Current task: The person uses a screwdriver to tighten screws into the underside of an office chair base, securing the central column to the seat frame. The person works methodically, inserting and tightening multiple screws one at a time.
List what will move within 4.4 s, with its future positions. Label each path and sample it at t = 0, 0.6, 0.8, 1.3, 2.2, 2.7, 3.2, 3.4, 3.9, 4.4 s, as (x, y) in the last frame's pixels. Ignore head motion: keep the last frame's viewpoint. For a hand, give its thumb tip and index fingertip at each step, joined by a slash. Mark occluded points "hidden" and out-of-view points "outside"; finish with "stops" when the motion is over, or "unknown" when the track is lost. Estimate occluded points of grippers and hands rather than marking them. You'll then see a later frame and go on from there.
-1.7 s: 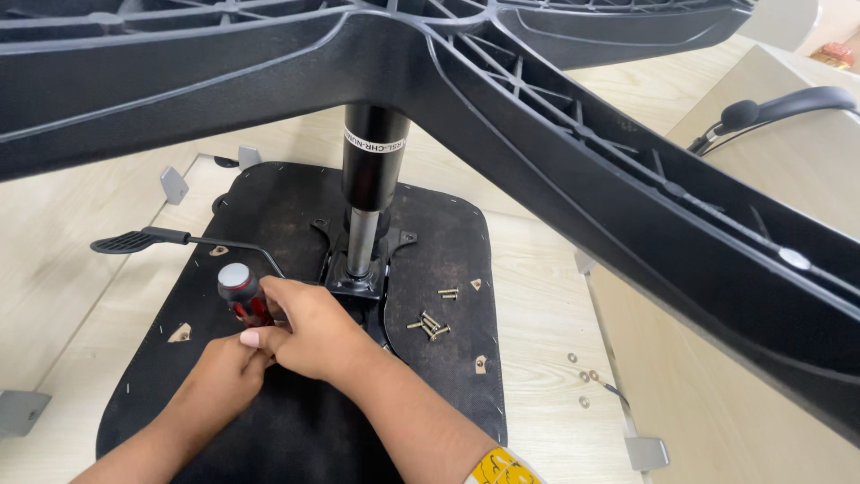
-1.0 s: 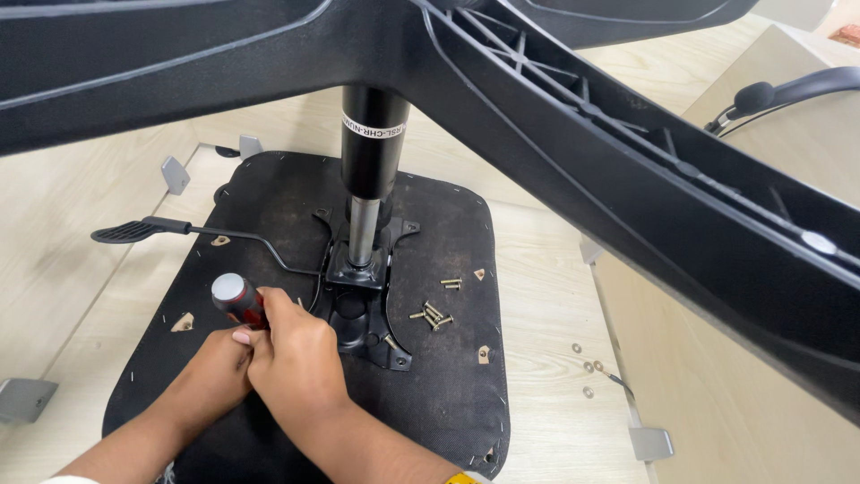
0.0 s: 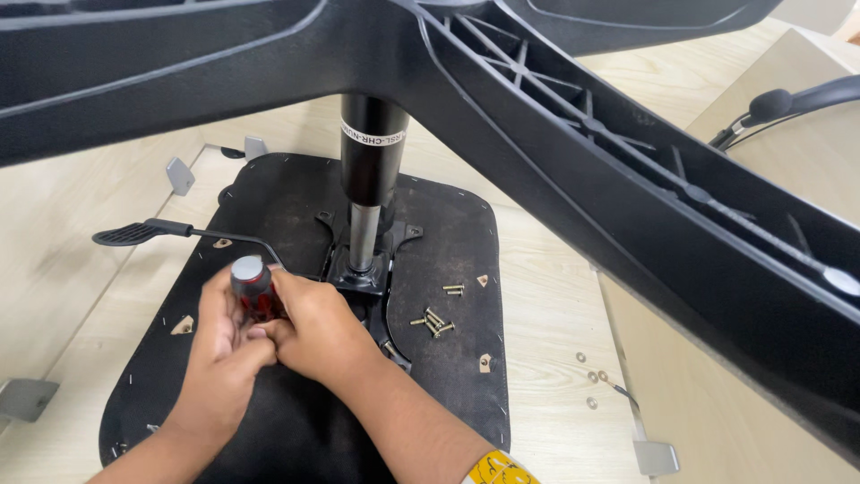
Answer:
red and black screwdriver: (258, 301) (252, 302) (253, 295) (289, 288) (250, 325) (255, 302) (282, 279) (338, 346) (356, 404) (366, 412)
left hand: (270, 341)/(256, 270) (291, 285)/(295, 300) (289, 303)/(273, 312) (322, 290)/(315, 294) (269, 271)/(238, 311) (282, 271)/(269, 288) (313, 294)/(303, 285) (353, 357)/(364, 333) (347, 393)/(398, 367) (356, 396)/(408, 367)
right hand: (258, 330)/(265, 295) (267, 333)/(270, 307) (263, 327)/(266, 313) (276, 328)/(278, 307) (251, 337)/(258, 318) (257, 347)/(281, 307) (427, 322)/(438, 295) (425, 328)/(432, 303) (429, 333)/(435, 335) (430, 342)/(430, 334)

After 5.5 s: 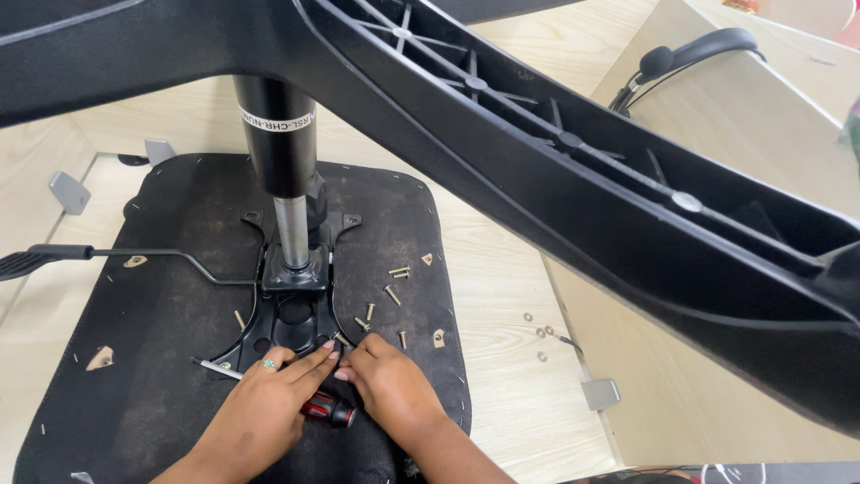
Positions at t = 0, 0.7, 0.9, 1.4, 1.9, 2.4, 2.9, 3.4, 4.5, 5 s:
red and black screwdriver: (312, 405) (313, 405) (313, 403) (312, 404) (316, 403) (316, 395) (317, 392) stops
left hand: (290, 413)/(336, 355) (290, 416)/(341, 354) (291, 413)/(341, 352) (290, 414)/(338, 353) (295, 405)/(334, 344) (298, 397)/(336, 341) (297, 394)/(335, 339) (301, 380)/(333, 344) (300, 396)/(335, 342) (303, 399)/(336, 344)
right hand: (341, 372)/(349, 367) (345, 357)/(357, 360) (352, 362)/(356, 361) (346, 357)/(358, 359) (342, 355)/(354, 354) (356, 356)/(351, 352) (359, 355)/(358, 354) (356, 363)/(357, 359) (342, 355)/(362, 347) (346, 347)/(368, 359)

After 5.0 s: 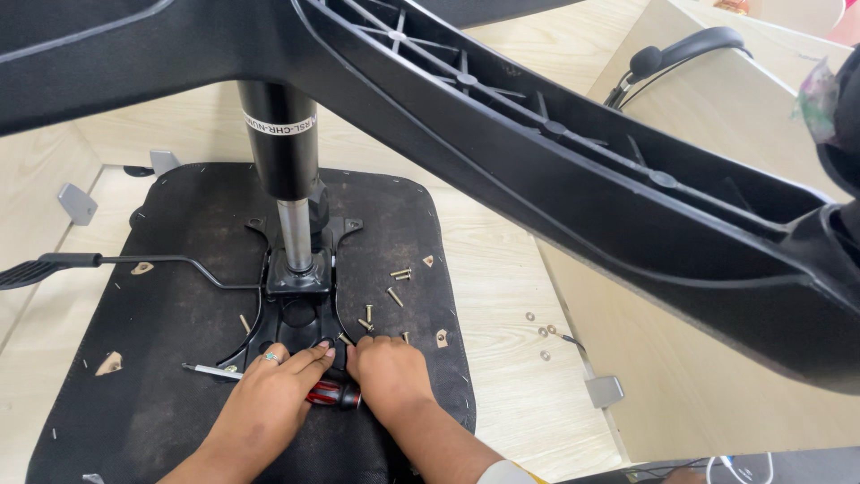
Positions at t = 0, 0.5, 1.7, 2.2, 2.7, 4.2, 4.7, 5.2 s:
left hand: (303, 403)/(335, 347) (302, 399)/(335, 345) (301, 400)/(337, 346) (301, 399)/(336, 346) (301, 393)/(337, 346) (306, 388)/(335, 350) stops
right hand: (346, 350)/(367, 361) (354, 365)/(358, 356) (348, 363)/(364, 356) (345, 364)/(371, 353) (356, 364)/(360, 353) (341, 355)/(368, 357) (354, 359)/(361, 350) (341, 355)/(369, 356)

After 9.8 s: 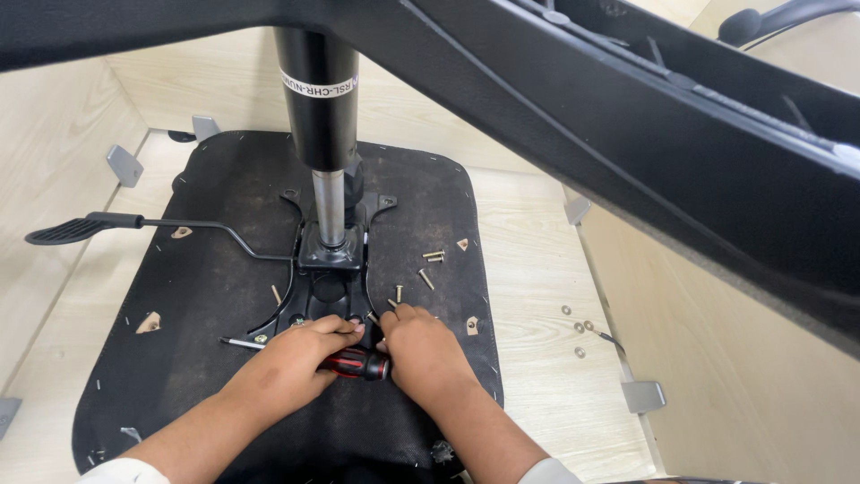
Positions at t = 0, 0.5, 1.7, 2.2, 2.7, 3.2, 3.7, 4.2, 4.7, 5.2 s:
right hand: (386, 344)/(391, 337) (385, 347)/(391, 337) (381, 347)/(383, 334) (369, 339)/(392, 336) (378, 342)/(388, 336) (386, 346)/(385, 328) (374, 340)/(393, 340) (389, 350)/(383, 336) (383, 348)/(389, 338) (374, 339)/(391, 341)

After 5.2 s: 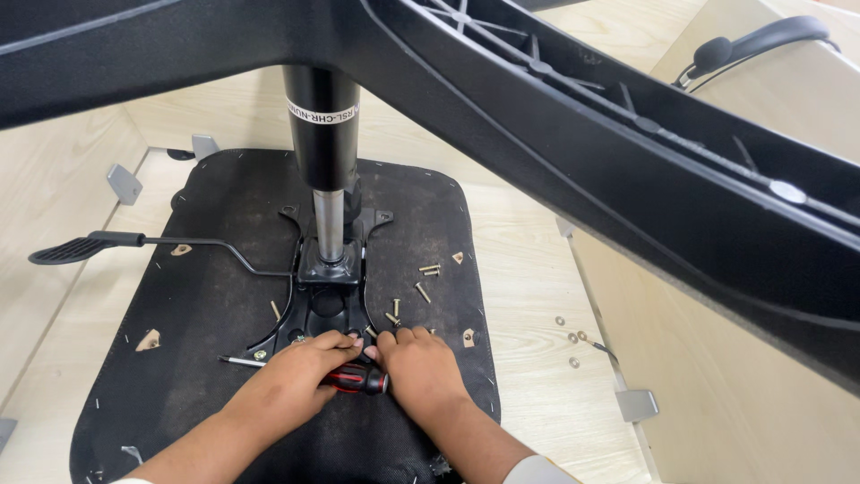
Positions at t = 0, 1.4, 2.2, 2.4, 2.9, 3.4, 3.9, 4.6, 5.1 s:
right hand: (372, 353)/(389, 354) (396, 367)/(381, 351) (396, 368)/(374, 348) (393, 367)/(376, 352) (379, 358)/(392, 357) (393, 367)/(383, 354) (390, 363)/(382, 350) (394, 367)/(389, 359) (379, 355)/(392, 361)

